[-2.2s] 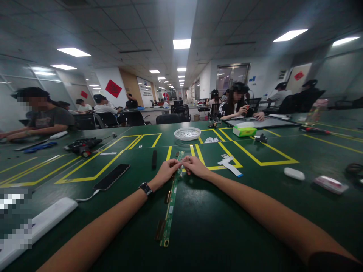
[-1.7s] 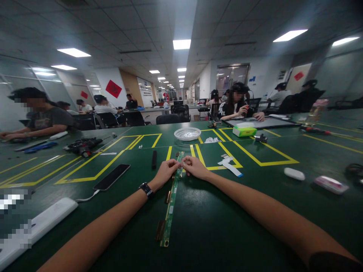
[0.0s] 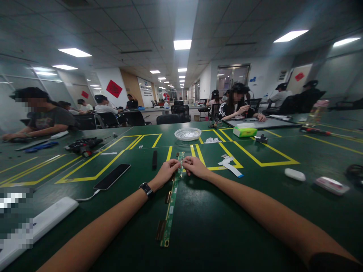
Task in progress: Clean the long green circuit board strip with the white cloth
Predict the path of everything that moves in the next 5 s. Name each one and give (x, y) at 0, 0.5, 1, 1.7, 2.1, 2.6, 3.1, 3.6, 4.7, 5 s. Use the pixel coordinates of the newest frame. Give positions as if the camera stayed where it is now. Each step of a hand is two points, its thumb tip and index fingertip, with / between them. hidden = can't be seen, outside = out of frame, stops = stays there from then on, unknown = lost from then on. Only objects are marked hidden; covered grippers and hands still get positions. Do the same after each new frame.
left hand: (182, 163)/(180, 167) (182, 163)/(182, 165) (181, 163)/(180, 167) (180, 163)/(179, 166) (180, 162)/(179, 166) (180, 162)/(178, 166) (178, 161)/(178, 165) (179, 161)/(177, 164) (177, 160)/(174, 162) (175, 159)/(173, 161)
right hand: (181, 165)/(184, 166) (181, 164)/(184, 165) (181, 165)/(185, 166) (181, 165)/(185, 167) (181, 165)/(185, 167) (182, 165)/(185, 166) (181, 166)/(185, 166) (180, 168)/(183, 165) (180, 172)/(179, 159) (180, 170)/(179, 160)

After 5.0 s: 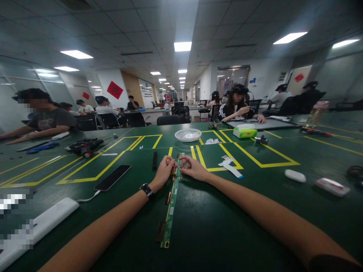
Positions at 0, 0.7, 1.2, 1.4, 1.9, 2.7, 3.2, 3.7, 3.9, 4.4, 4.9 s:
left hand: (176, 160)/(173, 162) (174, 158)/(172, 161) (177, 160)/(174, 162) (176, 160)/(174, 161) (177, 162)/(176, 164) (183, 168)/(180, 162) (179, 165)/(180, 163) (177, 161)/(177, 164) (176, 160)/(176, 167) (173, 159)/(173, 173) (180, 168)/(180, 160)
right hand: (180, 171)/(179, 161) (179, 173)/(179, 162) (181, 168)/(181, 167) (184, 163)/(184, 164) (186, 158)/(186, 160) (187, 158)/(186, 160) (187, 157)/(187, 160) (187, 157)/(187, 160) (186, 158)/(186, 160) (185, 159)/(186, 161) (188, 156)/(188, 159)

